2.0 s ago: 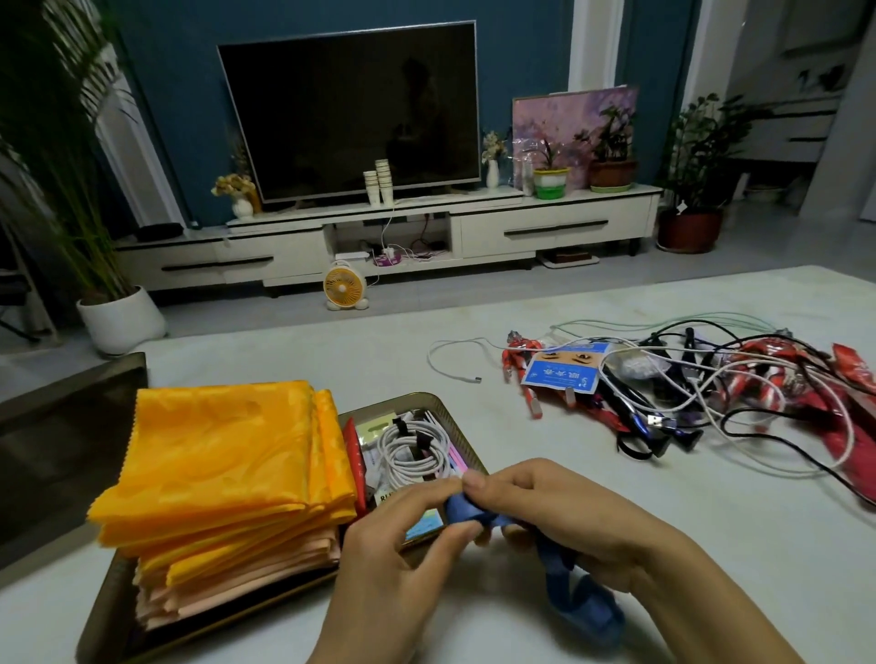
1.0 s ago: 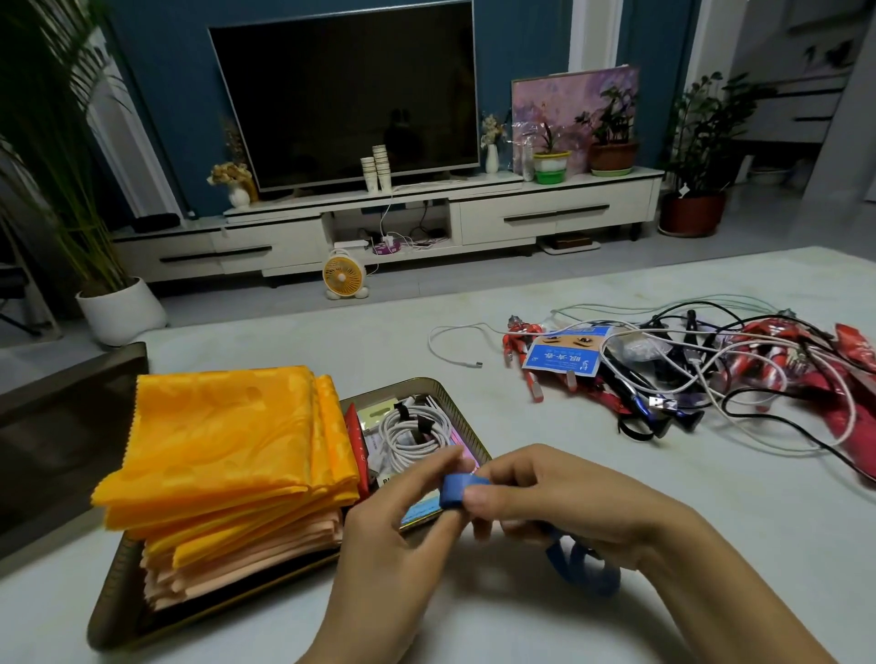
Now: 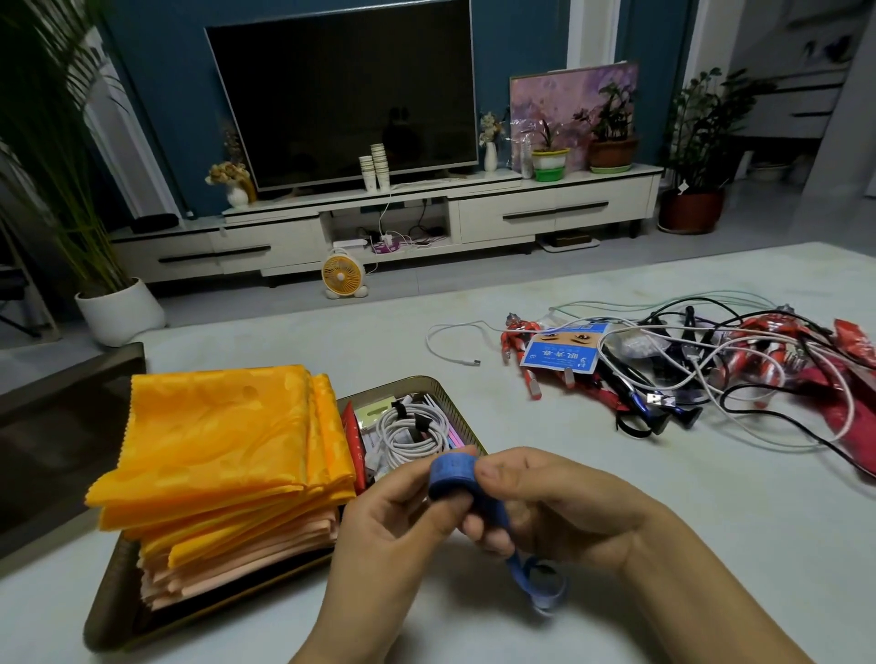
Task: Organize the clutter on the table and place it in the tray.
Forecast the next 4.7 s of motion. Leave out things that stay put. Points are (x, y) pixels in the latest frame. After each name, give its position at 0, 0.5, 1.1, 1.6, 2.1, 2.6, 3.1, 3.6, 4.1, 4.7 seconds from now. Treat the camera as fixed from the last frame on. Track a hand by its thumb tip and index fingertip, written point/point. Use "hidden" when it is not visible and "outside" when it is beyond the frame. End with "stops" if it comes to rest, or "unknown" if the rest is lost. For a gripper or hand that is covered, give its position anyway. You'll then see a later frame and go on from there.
blue hook-and-loop strap roll: (454, 475) (458, 499) (456, 475) (434, 474) (457, 511) (452, 517) (452, 481) (453, 479) (445, 509) (437, 520)
left hand: (487, 524)/(473, 446) (458, 511)/(470, 475) (463, 474)/(465, 448) (434, 472)/(446, 456) (457, 482)/(485, 509) (483, 521)/(491, 513) (440, 473)/(479, 472) (443, 473)/(486, 482) (430, 480)/(461, 496) (436, 483)/(477, 516)
right hand: (464, 478)/(446, 516) (450, 475)/(464, 521) (464, 440)/(449, 499) (471, 467)/(476, 477) (453, 540)/(431, 498) (441, 564)/(422, 506) (416, 520)/(456, 474) (434, 514)/(454, 486) (437, 555)/(422, 506) (429, 565)/(405, 501)

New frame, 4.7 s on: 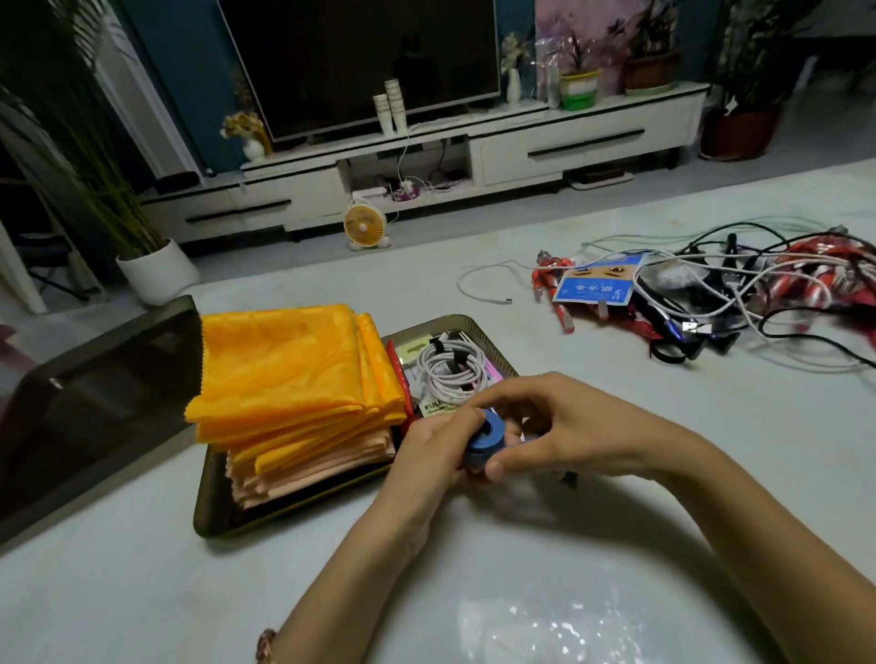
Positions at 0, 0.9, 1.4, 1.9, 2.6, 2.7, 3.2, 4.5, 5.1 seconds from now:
blue hook-and-loop strap roll: (483, 434) (476, 426) (484, 424) (480, 438) (486, 418) (487, 425) (501, 381) (474, 407) (474, 407)
left hand: (481, 404)/(520, 429) (474, 384)/(496, 418) (482, 390)/(512, 430) (485, 409)/(492, 440) (468, 389)/(495, 439) (473, 399)/(496, 454) (482, 428)/(508, 468) (505, 436)/(528, 460) (576, 476)/(582, 470)
right hand: (479, 469)/(454, 419) (471, 461)/(453, 410) (474, 465)/(465, 411) (501, 429)/(490, 392) (478, 447)/(464, 391) (475, 454)/(459, 397) (492, 393)/(492, 370) (570, 390)/(552, 374) outside

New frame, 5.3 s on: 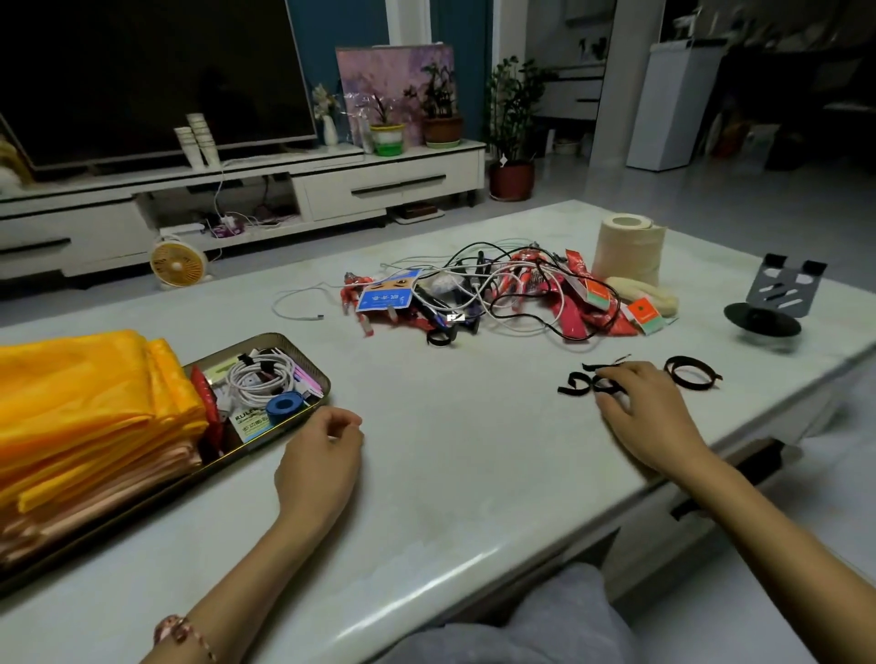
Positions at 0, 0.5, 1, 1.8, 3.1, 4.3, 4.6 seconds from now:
white USB cable: (516, 297) (516, 297) (521, 301) (423, 357) (396, 401) (418, 430) (407, 430)
black cable: (534, 318) (534, 318) (534, 318) (534, 318) (534, 318) (506, 325) (434, 339)
tangled black cable ties: (591, 383) (550, 361) (546, 362) (546, 362) (518, 374) (509, 405) (509, 405)
left hand: (361, 421)/(366, 423) (405, 401)/(414, 394) (381, 384)/(393, 376) (388, 359)/(389, 343) (292, 323)/(320, 346) (345, 349)/(368, 368) (343, 344)/(361, 367)
right hand: (604, 399)/(603, 377) (506, 357)/(497, 350) (419, 304)/(424, 288) (436, 351)/(438, 345) (504, 378)/(513, 375) (503, 255)/(496, 269) (397, 236)/(389, 239)

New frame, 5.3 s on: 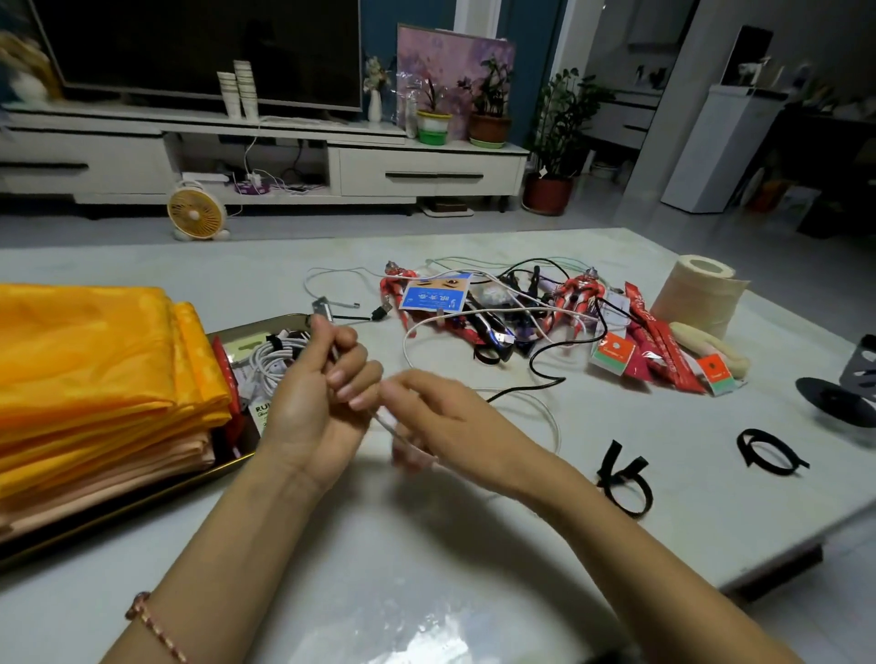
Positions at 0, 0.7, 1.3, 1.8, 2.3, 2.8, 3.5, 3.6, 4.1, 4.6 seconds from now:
white USB cable: (397, 435) (385, 438) (361, 403) (374, 389) (375, 408) (362, 388) (353, 376) (361, 378) (374, 386) (374, 387)
left hand: (322, 310)/(347, 346) (411, 376)/(446, 414) (350, 341)/(372, 353) (355, 317)/(381, 331) (377, 359)/(414, 386) (335, 330)/(355, 345) (316, 322)/(320, 340) (328, 324)/(333, 345) (344, 330)/(352, 357) (352, 332)/(349, 361)
right hand: (373, 382)/(375, 418) (446, 358)/(459, 372) (419, 468)/(380, 403) (457, 386)/(453, 393) (403, 339)/(411, 351) (432, 415)/(402, 372) (521, 376)/(517, 375) (529, 367)/(522, 370) (636, 425)/(632, 428) (638, 359)/(646, 364)

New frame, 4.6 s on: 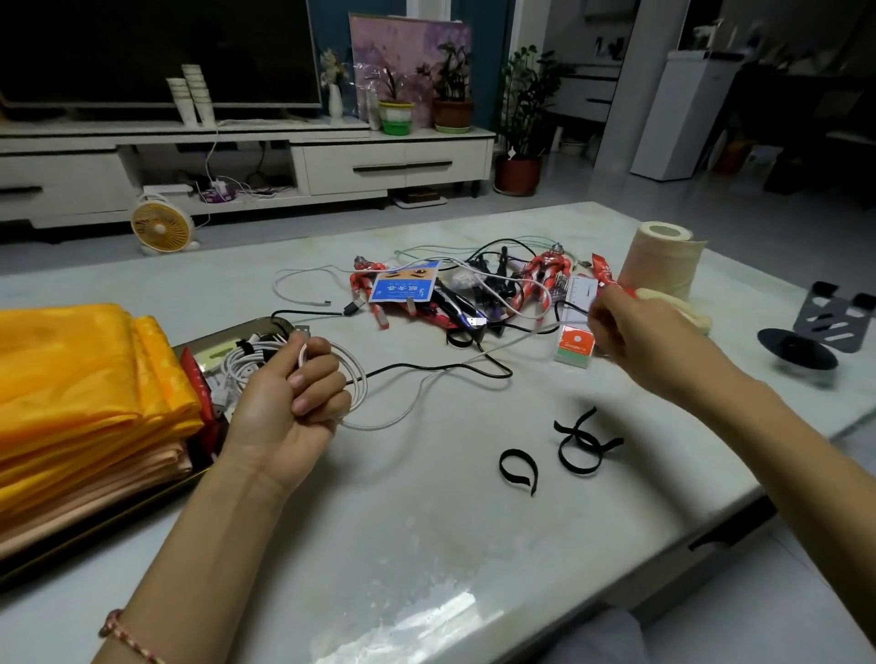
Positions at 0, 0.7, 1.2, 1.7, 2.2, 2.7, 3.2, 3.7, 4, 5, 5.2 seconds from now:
white USB cable: (341, 378) (345, 387) (360, 397) (347, 382) (329, 370) (345, 371) (344, 372) (356, 402) (350, 380) (364, 385) (357, 393)
black cable: (486, 372) (486, 372) (486, 372) (426, 358) (473, 378) (505, 360) (478, 377) stops
left hand: (312, 326)/(309, 354) (320, 339)/(311, 358) (335, 343)/(332, 364) (322, 328)/(317, 354) (301, 329)/(284, 350) (303, 318)/(304, 334) (331, 326)/(327, 333) (350, 349)/(369, 373) (345, 350)/(381, 366) (341, 321)/(354, 348) (360, 337)/(394, 361)
right hand: (596, 325)/(604, 328) (506, 318)/(490, 288) (500, 335)/(500, 336) (441, 362)/(427, 365) (453, 351)/(457, 368) (501, 340)/(491, 332) (347, 415)/(354, 370) (384, 378)/(408, 384) (351, 331)/(365, 336) (428, 325)/(424, 328) (392, 305)/(407, 311)

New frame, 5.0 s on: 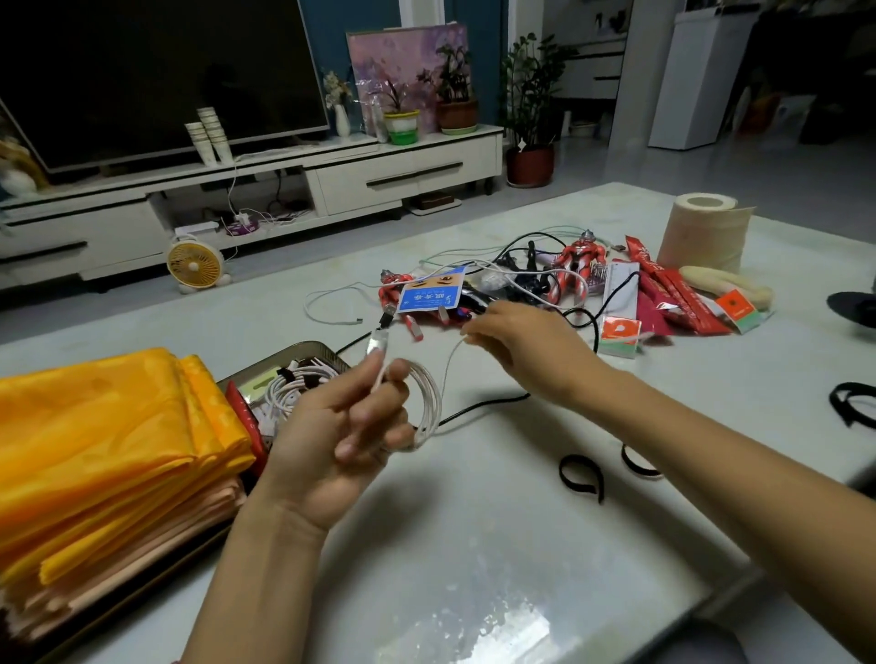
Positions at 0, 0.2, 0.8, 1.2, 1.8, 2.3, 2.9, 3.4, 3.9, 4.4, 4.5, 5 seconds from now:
white USB cable: (412, 404) (405, 412) (353, 397) (357, 374) (341, 365) (367, 397) (366, 387) (462, 479) (525, 454) (506, 446) (505, 451) (519, 468)
single black cable tie: (582, 476) (582, 476) (582, 476) (582, 476) (582, 476) (582, 476) (582, 476) (582, 476) (582, 476) (582, 476) (577, 473) (544, 380)
left hand: (384, 342)/(401, 370) (402, 355)/(439, 376) (311, 349)/(325, 358) (307, 331)/(308, 351) (315, 339)/(344, 341) (336, 340)/(355, 361) (325, 349)/(350, 355) (458, 402)/(460, 438) (518, 404)/(539, 444) (468, 398)/(491, 436) (471, 404)/(493, 442) (491, 413)/(508, 459)
right hand: (469, 334)/(464, 337) (429, 318)/(445, 321) (443, 401)/(388, 386) (520, 350)/(490, 345) (435, 369)/(418, 349) (411, 349)/(427, 351) (398, 457)/(355, 412) (436, 368)/(434, 410) (564, 364)/(543, 405) (592, 433)/(578, 422) (575, 450)/(567, 439) (544, 355)/(550, 369)

